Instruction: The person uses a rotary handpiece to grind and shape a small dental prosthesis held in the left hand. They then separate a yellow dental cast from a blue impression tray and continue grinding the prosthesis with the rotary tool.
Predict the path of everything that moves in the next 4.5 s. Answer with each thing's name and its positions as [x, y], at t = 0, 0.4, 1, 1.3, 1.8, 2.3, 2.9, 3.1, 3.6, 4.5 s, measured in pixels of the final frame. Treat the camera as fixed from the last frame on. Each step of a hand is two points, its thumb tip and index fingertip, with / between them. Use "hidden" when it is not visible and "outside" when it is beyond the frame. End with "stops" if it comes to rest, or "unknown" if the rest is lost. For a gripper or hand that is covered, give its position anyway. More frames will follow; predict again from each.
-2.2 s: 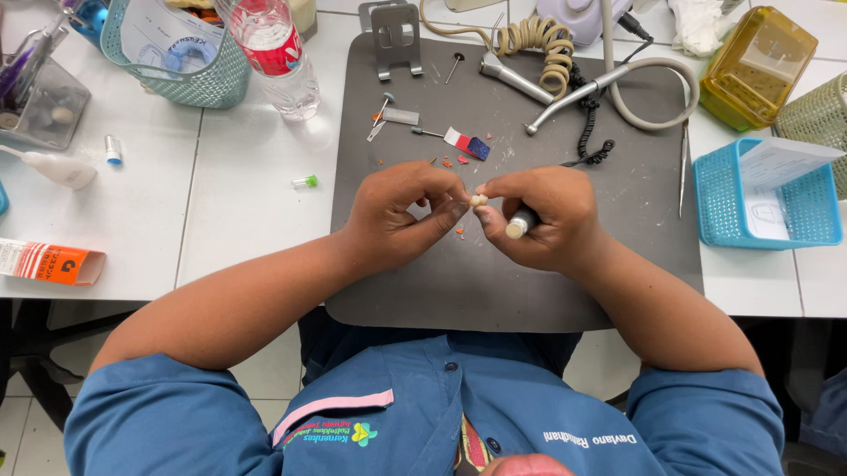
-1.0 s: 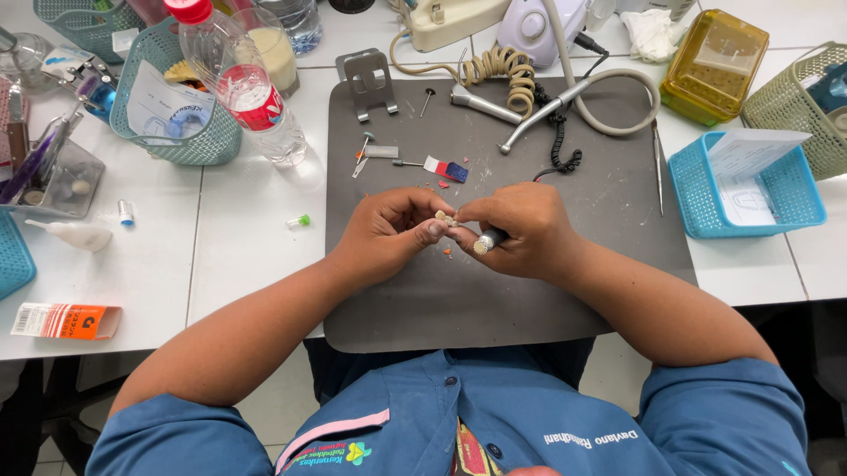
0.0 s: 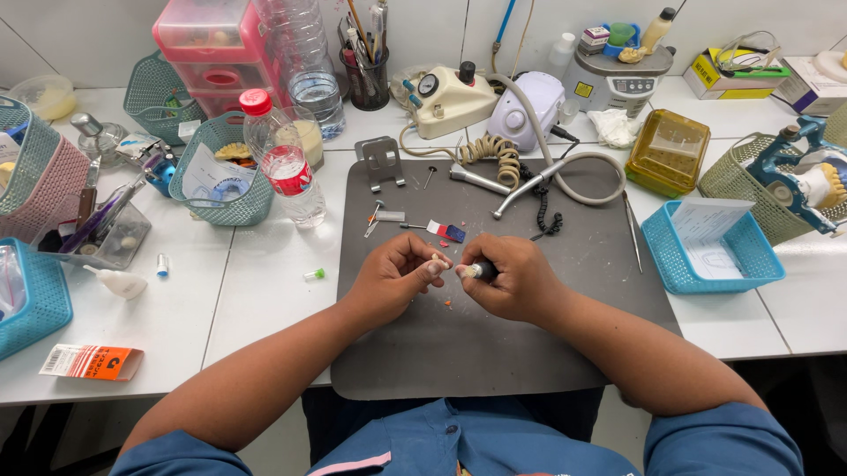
small ivory dental prosthesis: [438, 262] [438, 260] [435, 252] [433, 247] [433, 245] [430, 249] [433, 249] [433, 251] [438, 252] [444, 268]
black rotary handpiece: [486, 270] [484, 270] [479, 264] [476, 262] [477, 246] [463, 248] [466, 248] [475, 247] [478, 257] [479, 267]
left hand: [437, 266]/[437, 263] [435, 264]/[435, 260] [429, 255]/[432, 247] [427, 254]/[436, 243] [424, 252]/[432, 245] [426, 255]/[432, 248] [429, 256]/[436, 248] [428, 255]/[440, 242] [436, 259]/[446, 239] [439, 275]/[451, 252]
right hand: [461, 275]/[469, 265] [461, 275]/[468, 265] [478, 273]/[467, 252] [469, 265]/[459, 254] [462, 253]/[460, 233] [453, 258]/[448, 237] [457, 255]/[456, 243] [460, 256]/[466, 243] [451, 272]/[471, 260] [445, 286]/[480, 270]

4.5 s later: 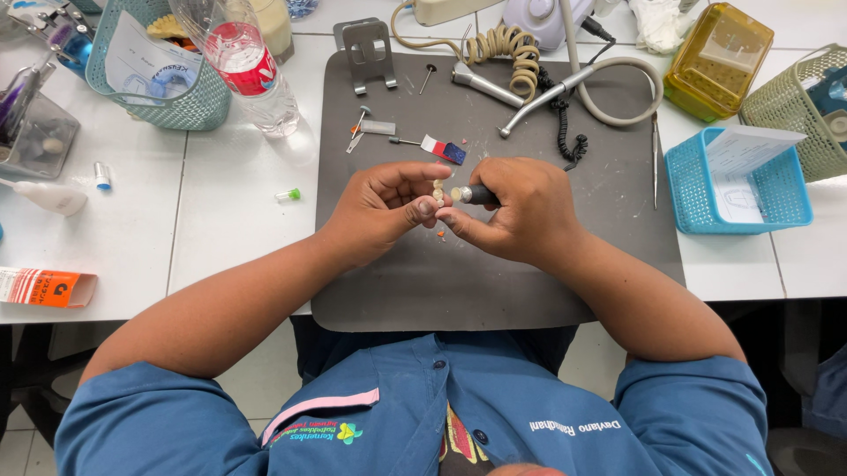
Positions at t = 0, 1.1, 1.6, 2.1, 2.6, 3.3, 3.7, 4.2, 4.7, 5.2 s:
small ivory dental prosthesis: [438, 193] [444, 211] [444, 213] [444, 215] [445, 215] [442, 212] [443, 218] [445, 221] stops
black rotary handpiece: [483, 196] [478, 208] [478, 209] [477, 213] [477, 214] [479, 211] [478, 217] stops
left hand: [432, 204]/[447, 172] [438, 221]/[454, 194] [437, 221]/[453, 196] [437, 223]/[453, 198] [439, 223]/[455, 198] [432, 220]/[451, 196] [435, 226]/[452, 201] [437, 229]/[454, 208] stops
right hand: [440, 218]/[484, 200] [440, 226]/[482, 206] [439, 227]/[483, 207] [440, 228]/[484, 212] [439, 229]/[483, 213] [436, 233]/[487, 212] stops

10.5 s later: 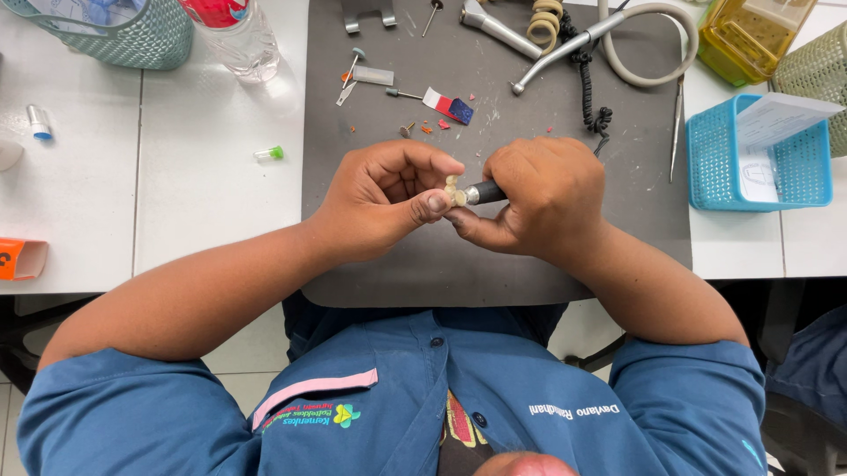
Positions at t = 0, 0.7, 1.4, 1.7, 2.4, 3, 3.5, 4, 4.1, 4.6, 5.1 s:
left hand: [442, 200]/[458, 172] [441, 197]/[454, 171] [442, 201]/[456, 173] [443, 203]/[459, 177] [446, 203]/[465, 177] [443, 204]/[461, 179] [431, 188]/[452, 164] [441, 198]/[459, 176] [442, 197]/[459, 177] [436, 194]/[454, 171] [425, 185]/[450, 162]
right hand: [449, 205]/[502, 187] [450, 203]/[500, 189] [449, 203]/[500, 191] [448, 203]/[498, 194] [449, 202]/[501, 188] [448, 201]/[501, 185] [445, 211]/[504, 183] [450, 208]/[504, 182] [448, 212]/[502, 186] [451, 208]/[505, 186] [458, 224]/[505, 195]

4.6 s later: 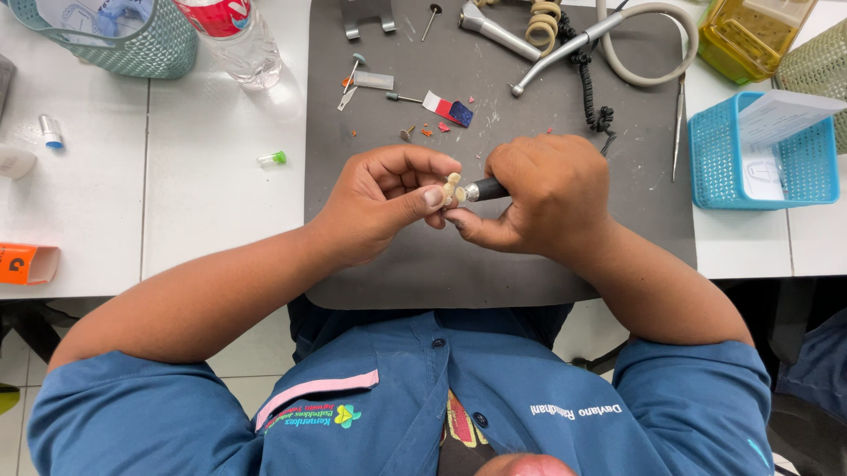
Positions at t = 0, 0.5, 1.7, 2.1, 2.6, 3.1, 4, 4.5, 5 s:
left hand: [436, 193]/[454, 171] [426, 185]/[450, 162] [436, 194]/[461, 154] [440, 200]/[459, 175] stops
right hand: [452, 207]/[505, 185] [459, 223]/[504, 194] [458, 221]/[501, 194] [449, 219]/[496, 188] stops

